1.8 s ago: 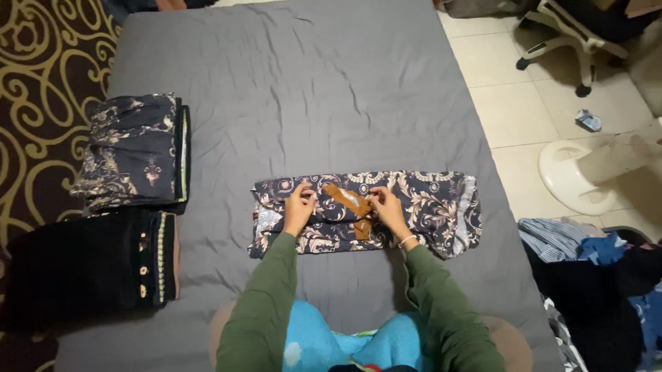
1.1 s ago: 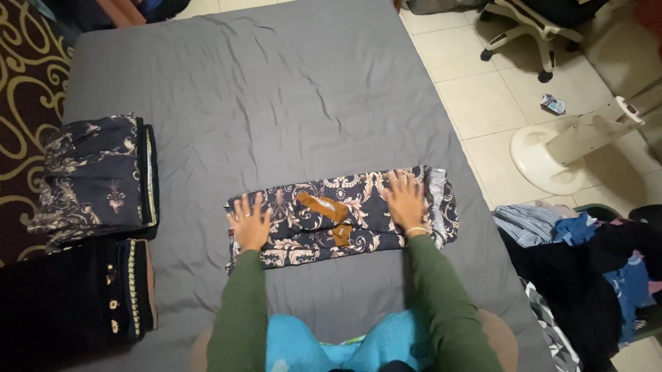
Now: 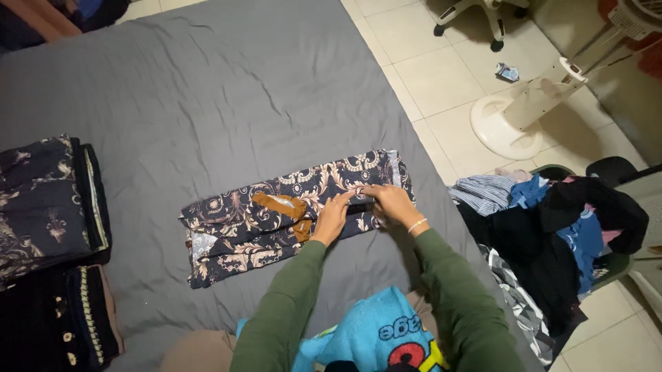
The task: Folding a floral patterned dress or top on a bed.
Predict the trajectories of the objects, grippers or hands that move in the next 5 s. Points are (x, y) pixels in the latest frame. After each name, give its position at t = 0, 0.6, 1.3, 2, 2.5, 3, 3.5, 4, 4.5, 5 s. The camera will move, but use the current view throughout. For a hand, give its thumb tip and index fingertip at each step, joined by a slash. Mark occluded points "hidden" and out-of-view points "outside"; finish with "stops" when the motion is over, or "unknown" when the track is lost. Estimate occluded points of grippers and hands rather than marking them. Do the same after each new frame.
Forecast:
dark floral patterned dress: (300, 215) (302, 215) (306, 213) (305, 210) (303, 215) (266, 223) stops
left hand: (345, 206)/(353, 192) (344, 222)/(351, 201) (346, 215)/(335, 193) (338, 210)/(328, 189) (319, 201)/(309, 183) (292, 192)/(304, 181) (196, 223)/(226, 217) (227, 227)/(228, 216) (225, 233)/(224, 223) (225, 237)/(224, 229)
right hand: (376, 203)/(364, 190) (409, 210)/(398, 201) (364, 179)/(368, 160) (382, 183)/(402, 187) (384, 175)/(381, 174) (293, 188)/(293, 173) (216, 226)/(218, 198) (305, 184)/(304, 175) (304, 170)/(304, 158) (273, 176)/(272, 173)

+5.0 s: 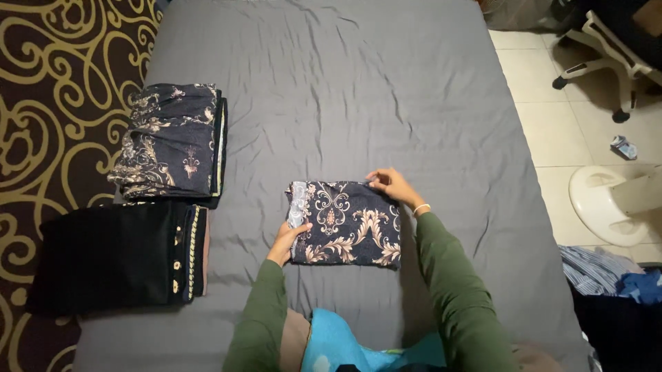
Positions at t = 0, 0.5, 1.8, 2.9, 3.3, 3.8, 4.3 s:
left hand: (311, 225)/(310, 217) (310, 226)/(310, 217) (307, 231)/(302, 221) (334, 201)/(325, 183) (311, 193)/(301, 177) (359, 204)/(356, 185) (321, 194)/(310, 177)
right hand: (370, 182)/(369, 179) (384, 173)/(387, 179) (390, 266)/(382, 246) (353, 204)/(360, 184) (388, 192)/(393, 178) (363, 204)/(364, 187) (390, 198)/(401, 179)

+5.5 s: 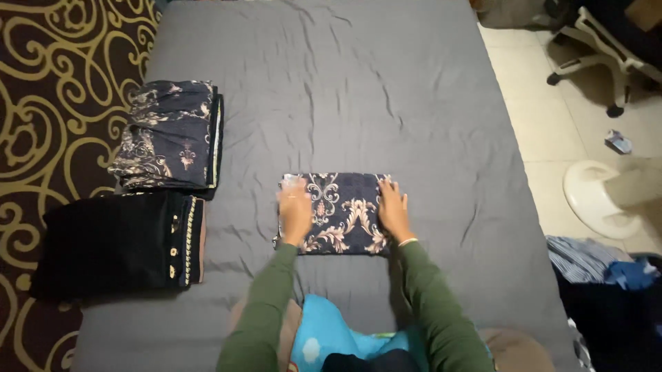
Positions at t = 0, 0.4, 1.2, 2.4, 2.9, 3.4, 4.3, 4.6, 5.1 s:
dark floral patterned dress: (336, 213) (336, 213) (337, 218) (403, 220) (386, 239) stops
left hand: (310, 198)/(305, 181) (355, 229)/(352, 208) (287, 215)/(274, 200) (368, 169)/(368, 161) (340, 177)/(349, 173) (385, 270)/(387, 245) (395, 309)/(415, 302) stops
right hand: (381, 198)/(382, 182) (362, 220)/(361, 200) (370, 212)/(370, 208) (396, 261)/(391, 238) (370, 284)/(368, 269) (379, 233)/(383, 228) (415, 190)/(414, 175) (384, 177)/(391, 178) (399, 178)/(404, 184)

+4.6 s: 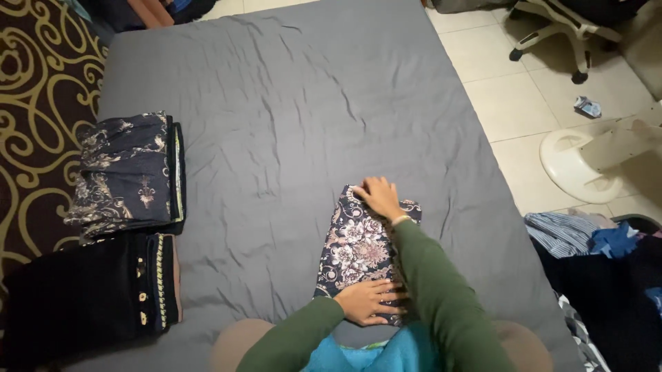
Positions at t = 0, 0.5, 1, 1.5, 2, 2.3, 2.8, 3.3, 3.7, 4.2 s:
left hand: (387, 323)/(405, 312) (386, 325)/(405, 313) (385, 324)/(405, 313) (387, 326)/(406, 314) (386, 323)/(404, 310) (369, 320)/(388, 307) (390, 335)/(407, 326) (397, 339)/(414, 320) (393, 332)/(403, 325) (366, 278)/(356, 252)
right hand: (356, 187)/(364, 187) (371, 186)/(379, 190) (399, 190)/(405, 195) (339, 256)/(327, 236) (345, 224)/(336, 203) (361, 254)/(347, 235) (379, 246)/(374, 230) (382, 224)/(375, 205) (401, 216)/(393, 204) (352, 306)/(347, 276)

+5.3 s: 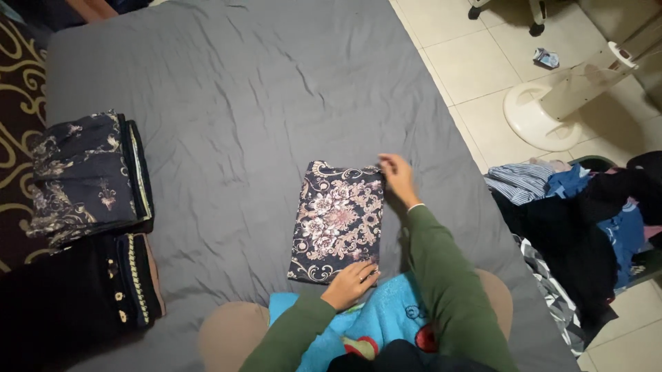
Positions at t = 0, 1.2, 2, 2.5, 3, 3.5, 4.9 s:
dark floral patterned dress: (338, 224) (337, 222) (342, 224) (341, 223) (339, 221) (335, 213) (333, 210)
left hand: (368, 287)/(379, 272) (365, 292)/(374, 283) (322, 161)/(319, 153) (321, 158)/(318, 154) (301, 173)/(298, 168) (303, 196)/(295, 197) (276, 226)/(272, 228)
right hand: (382, 163)/(381, 158) (377, 162)/(381, 165) (375, 169)/(372, 167) (376, 168)/(379, 170) (385, 173)/(385, 164) (372, 196)/(372, 205) (375, 216)/(378, 221)

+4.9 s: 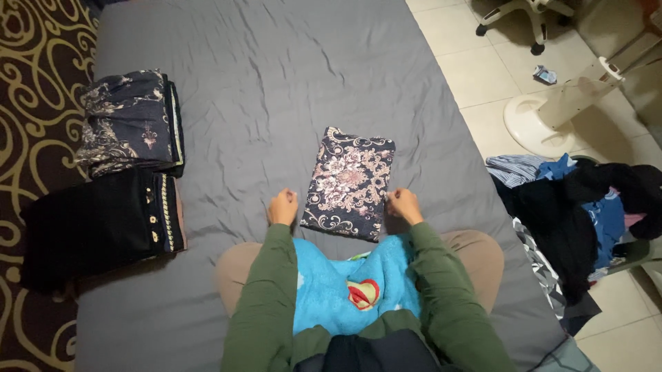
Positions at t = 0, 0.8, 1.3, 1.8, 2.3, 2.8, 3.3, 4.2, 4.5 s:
dark floral patterned dress: (349, 185) (351, 181) (353, 181) (353, 181) (353, 181) (353, 181) (353, 181) (326, 171) (341, 160)
left hand: (296, 193)/(292, 196) (315, 212)/(313, 209) (308, 196)/(303, 191) (343, 198)/(340, 179) (347, 182)/(343, 162) (331, 184)/(319, 171) (325, 194)/(315, 185) (396, 212)/(401, 198) (373, 199)/(374, 182)
right hand: (388, 192)/(390, 198) (371, 225)/(377, 225) (389, 195)/(393, 194) (354, 195)/(359, 175) (362, 178)/(362, 161) (366, 169)/(365, 153) (344, 223)/(339, 197) (327, 158)/(320, 159) (371, 145)/(366, 142)

